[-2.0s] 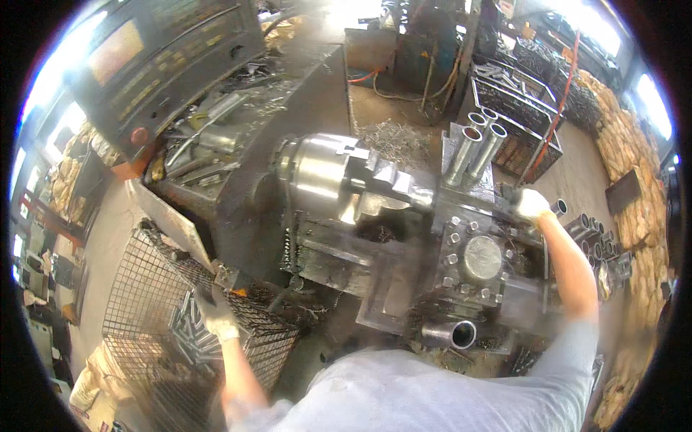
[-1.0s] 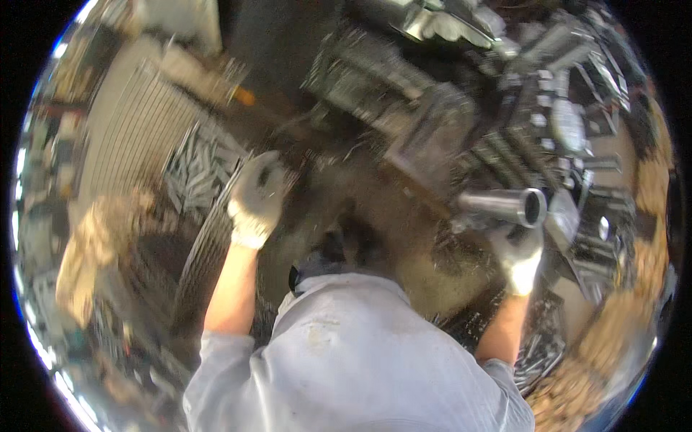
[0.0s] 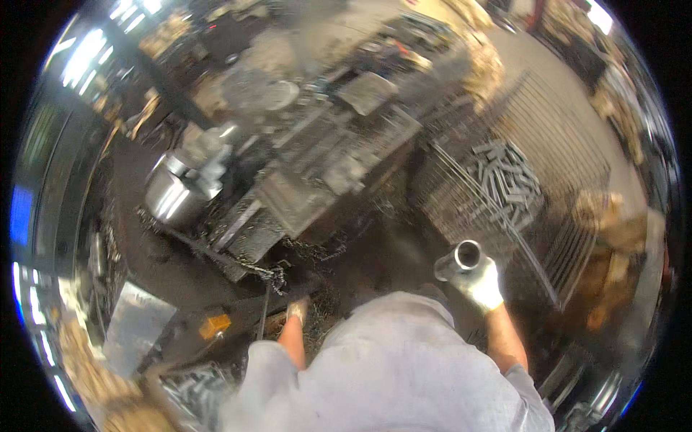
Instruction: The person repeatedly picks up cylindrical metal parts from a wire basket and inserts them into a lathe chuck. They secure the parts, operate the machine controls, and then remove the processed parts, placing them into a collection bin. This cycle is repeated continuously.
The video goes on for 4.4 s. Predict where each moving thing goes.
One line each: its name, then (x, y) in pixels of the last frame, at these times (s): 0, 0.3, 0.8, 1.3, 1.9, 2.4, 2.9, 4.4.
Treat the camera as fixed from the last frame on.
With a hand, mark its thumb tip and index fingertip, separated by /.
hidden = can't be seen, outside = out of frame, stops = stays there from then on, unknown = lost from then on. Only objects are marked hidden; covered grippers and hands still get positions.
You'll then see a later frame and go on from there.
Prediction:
flared steel tube: (458, 261) (348, 174) (327, 147) (327, 147) (327, 147) (327, 147) (327, 147) (309, 174)
flared steel tube: (224, 135) (224, 135) (224, 135) (232, 136) (248, 115) (217, 67) (283, 191) hidden
split steel clamping sleeve: hidden hidden hidden hidden (259, 109) (246, 72) (301, 204) (304, 234)
left hand: (306, 299)/(304, 297) (291, 348)/(285, 351) (236, 359)/(236, 361) (187, 194)/(157, 185) (184, 188)/(156, 179) (203, 168)/(173, 155) (173, 142)/(197, 132) (279, 210)/(300, 201)
right hand: (446, 269)/(453, 258) (350, 195)/(355, 180) (355, 119)/(345, 113) (247, 140)/(246, 130) (276, 107)/(266, 96) (258, 101)/(249, 59) (299, 235)/(291, 203) (328, 194)/(321, 174)

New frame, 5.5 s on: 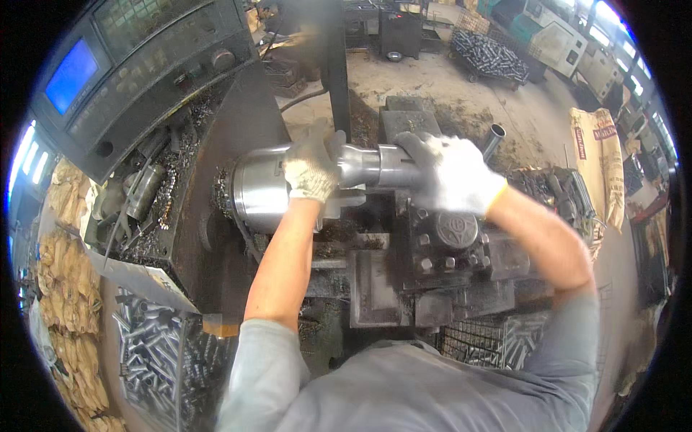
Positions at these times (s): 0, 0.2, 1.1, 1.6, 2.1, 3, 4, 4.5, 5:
flared steel tube: (373, 165) (388, 181) (366, 185) (365, 197) (365, 197) hidden hidden hidden hidden
flared steel tube: hidden hidden hidden hidden hidden hidden (160, 332) (151, 386) outside
left hand: (340, 137)/(324, 120) (337, 182)/(334, 162) (218, 333)/(225, 328) (196, 176)/(171, 149) (279, 251)/(266, 238) outside (201, 418)/(204, 418) (162, 390)/(169, 383) outside
right hand: (408, 204)/(402, 159) (419, 182)/(408, 164) (382, 186)/(375, 156) (411, 330)/(404, 314) (379, 352)/(372, 341) (288, 415)/(287, 410) (172, 337)/(176, 331) (169, 380)/(170, 381) (188, 333)/(188, 330)

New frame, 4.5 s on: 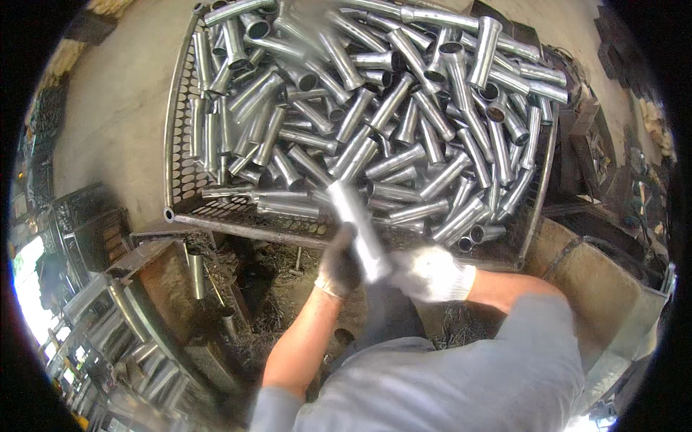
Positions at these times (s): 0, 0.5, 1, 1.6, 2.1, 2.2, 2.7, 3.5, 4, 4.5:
flared steel tube: outside outside outside outside outside outside outside (217, 430) outside outside
flared steel tube: (359, 230) (285, 360) (337, 414) outside stops
flared steel tube: hidden hidden (269, 385) outside outside stops
split steel clamping sleeve: hidden hidden hidden hidden hidden hidden hidden hidden outside (285, 431)
left hand: (343, 225)/(366, 223) (299, 349)/(295, 346) (337, 401)/(336, 402) outside outside outside outside outside outside outside/(271, 428)
right hand: (407, 273)/(401, 267) (437, 170)/(439, 165) (273, 378)/(265, 366) outside (202, 429)/(195, 422) outside outside (219, 426)/(212, 421) outside outside/(282, 426)

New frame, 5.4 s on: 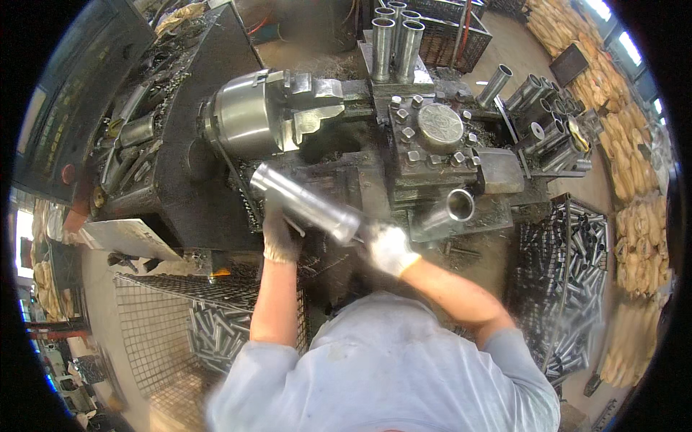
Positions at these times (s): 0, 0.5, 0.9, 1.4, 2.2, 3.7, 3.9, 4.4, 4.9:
flared steel tube: (446, 213) (446, 213) (446, 213) (446, 213) (446, 213) (342, 370) outside outside outside
flared steel tube: (306, 203) (338, 203) (351, 74) (354, 101) (353, 95) hidden hidden hidden hidden
split steel clamping sleeve: (299, 216) (347, 211) (367, 75) hidden hidden hidden hidden hidden hidden
left hand: (275, 187)/(291, 178) (292, 195)/(331, 177) (318, 181)/(318, 173) (223, 284)/(230, 276) (206, 286)/(205, 291) (349, 396)/(340, 395) (368, 431)/(365, 430) (490, 428)/(497, 416) outside
right hand: (364, 246)/(365, 234) (332, 241)/(344, 210) (395, 80)/(378, 62) (375, 122)/(376, 110) (404, 83)/(398, 59) (357, 360)/(340, 348) outside outside outside

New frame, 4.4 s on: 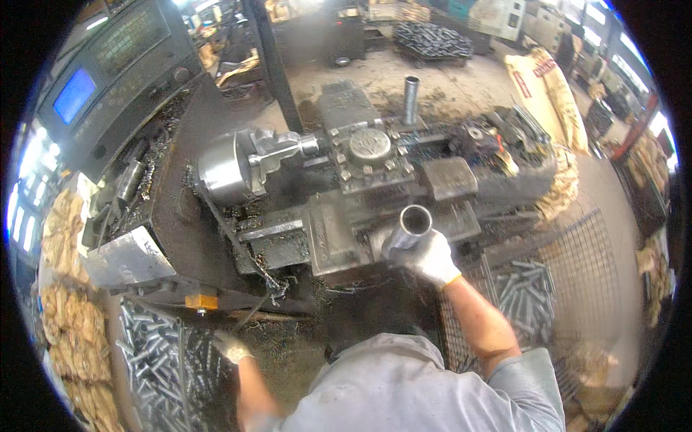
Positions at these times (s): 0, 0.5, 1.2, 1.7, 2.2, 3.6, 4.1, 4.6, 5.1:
flared steel tube: (305, 145) (305, 145) (305, 145) (308, 149) (310, 105) hidden hidden hidden hidden
flared steel tube: (407, 232) (398, 218) (398, 218) (398, 218) (398, 218) (299, 276) (283, 272) (288, 217) (317, 139)
split steel clamping sleeve: hidden hidden hidden hidden (332, 103) (341, 248) (340, 234) (326, 220) (326, 144)
left hand: (217, 327)/(214, 332) (201, 318)/(206, 314) (237, 158)/(231, 133) (237, 162)/(230, 139) (260, 154)/(237, 129) (288, 255)/(313, 258) (266, 247)/(291, 249) (289, 219)/(305, 209) (268, 316)/(270, 317)
right hand: (392, 255)/(403, 238) (432, 167)/(423, 156) (355, 83)/(366, 85) (322, 160)/(322, 161) (354, 119)/(350, 93) (343, 266)/(340, 240) (336, 241)/(345, 231) (323, 250)/(311, 201) (341, 151)/(338, 139)

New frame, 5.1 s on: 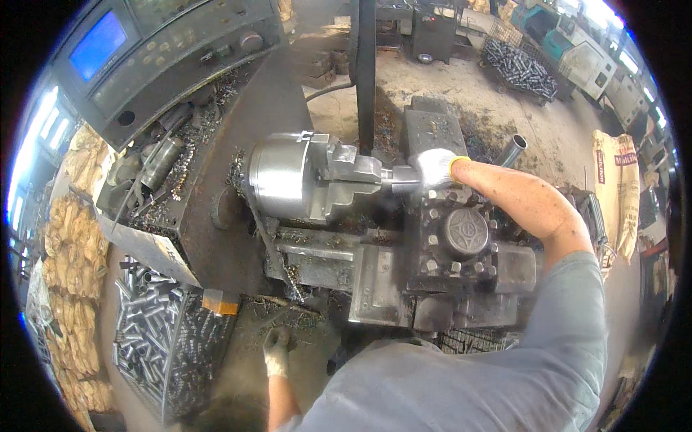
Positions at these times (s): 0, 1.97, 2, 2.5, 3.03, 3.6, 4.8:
flared steel tube: (400, 177) (377, 186) (377, 186) hidden hidden hidden hidden
left hand: (284, 327)/(285, 326) (257, 129)/(232, 99) (272, 164)/(249, 141) outside outside outside outside
right hand: (419, 194)/(418, 176) (384, 331)/(373, 316) (386, 328)/(376, 313) (314, 362)/(304, 356) outside/(277, 430) outside unknown

